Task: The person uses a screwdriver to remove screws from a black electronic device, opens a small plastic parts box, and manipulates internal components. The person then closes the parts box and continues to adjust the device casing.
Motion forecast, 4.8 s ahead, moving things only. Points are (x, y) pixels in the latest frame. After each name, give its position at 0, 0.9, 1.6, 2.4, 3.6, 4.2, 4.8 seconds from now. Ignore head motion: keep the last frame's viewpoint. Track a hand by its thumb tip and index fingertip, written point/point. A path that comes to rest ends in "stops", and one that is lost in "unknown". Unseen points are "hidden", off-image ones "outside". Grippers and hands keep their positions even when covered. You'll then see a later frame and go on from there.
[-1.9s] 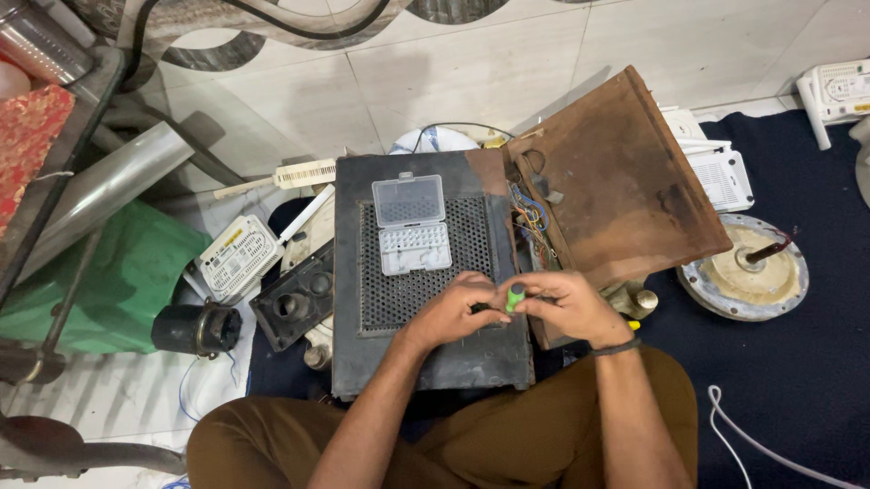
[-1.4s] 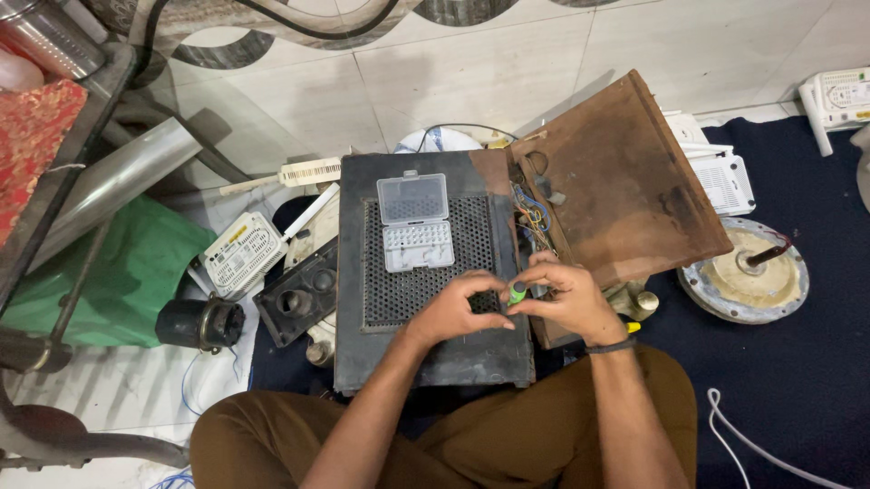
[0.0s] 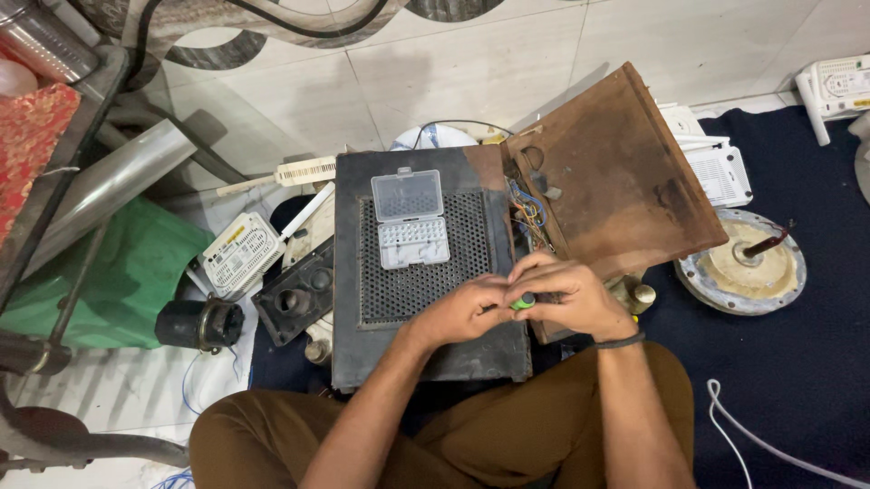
left hand: (518, 322)/(519, 315) (518, 322)/(524, 310) (515, 316)/(512, 290) (515, 316)/(522, 299) (508, 321)/(521, 302) (512, 317)/(501, 303) (510, 320)/(522, 297)
right hand: (518, 320)/(509, 296) (519, 327)/(523, 303) (516, 322)/(509, 294) (521, 319)/(504, 284) (517, 324)/(505, 304) (514, 321)/(492, 299) (519, 314)/(495, 303)

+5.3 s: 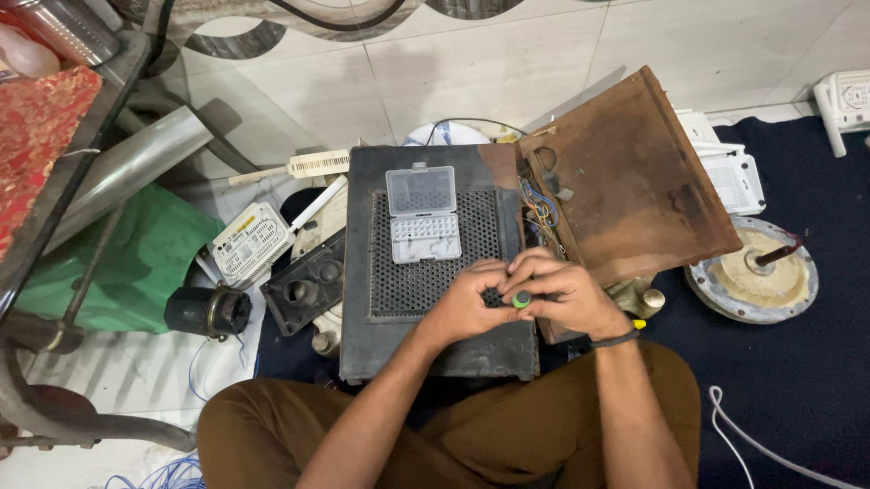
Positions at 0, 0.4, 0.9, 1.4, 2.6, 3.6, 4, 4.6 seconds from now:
green-handled screwdriver: (521, 300) (527, 302) (525, 283) (527, 287) (531, 289) (528, 286) stops
left hand: (527, 318)/(512, 300) (521, 316)/(524, 297) (526, 300)/(516, 288) (522, 306)/(519, 290) (531, 308)/(526, 298) (530, 306)/(522, 292) (526, 310)/(531, 295) (519, 307)/(524, 289)
right hand: (520, 319)/(510, 297) (523, 320)/(520, 293) (522, 302)/(520, 282) (525, 305)/(517, 295) (532, 307)/(506, 280) (524, 306)/(517, 291) (525, 308)/(515, 298) (519, 302)/(515, 287)

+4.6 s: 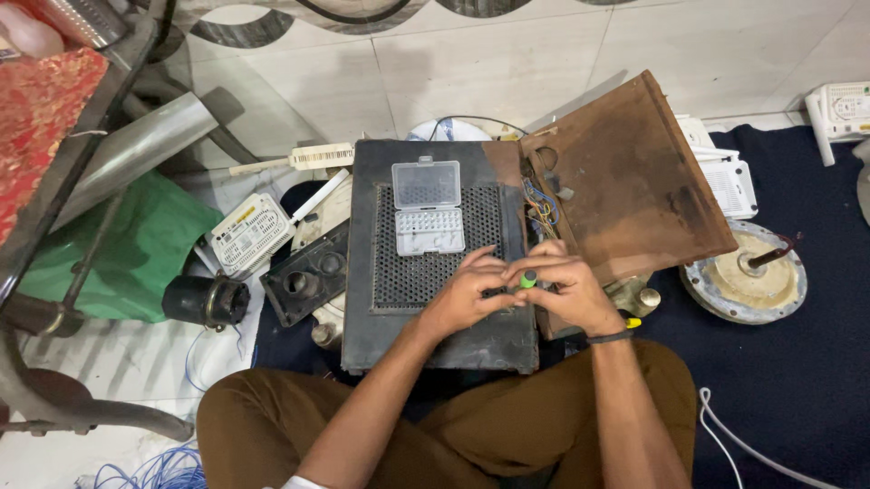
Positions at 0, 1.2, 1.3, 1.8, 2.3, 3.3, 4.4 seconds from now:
green-handled screwdriver: (526, 281) (445, 249) (442, 253) (449, 279) (452, 279) (453, 281) (457, 273)
left hand: (518, 305)/(523, 287) (411, 271)/(415, 248) (409, 271)/(412, 247) (406, 266)/(385, 225) (409, 268)/(393, 227) (406, 270)/(393, 228) (403, 220)/(378, 186)
right hand: (518, 300)/(515, 285) (432, 255)/(439, 241) (431, 259)/(438, 245) (449, 276)/(434, 247) (449, 274)/(435, 247) (451, 278)/(439, 251) (458, 273)/(443, 251)

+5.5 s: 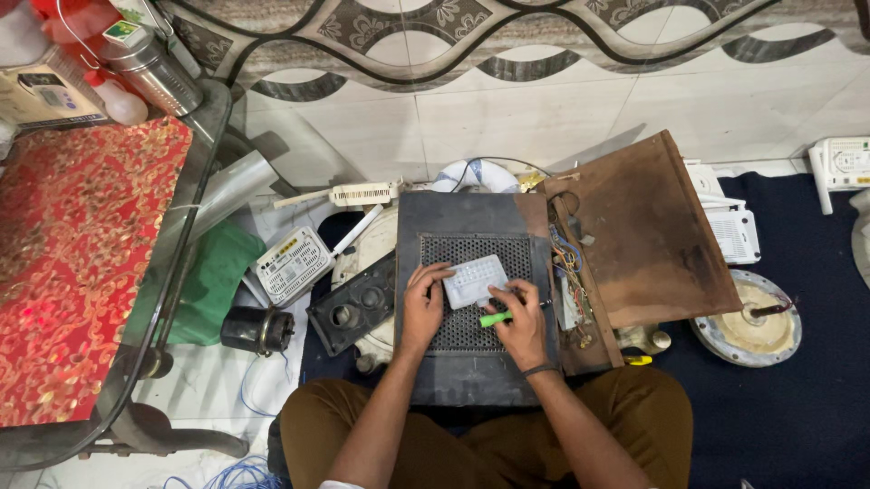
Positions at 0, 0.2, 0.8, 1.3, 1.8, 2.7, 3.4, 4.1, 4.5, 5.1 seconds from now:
left hand: (437, 281)/(451, 272) (437, 281)/(451, 274) (417, 275)/(424, 264) (449, 289)/(446, 263) (470, 311)/(452, 261) stops

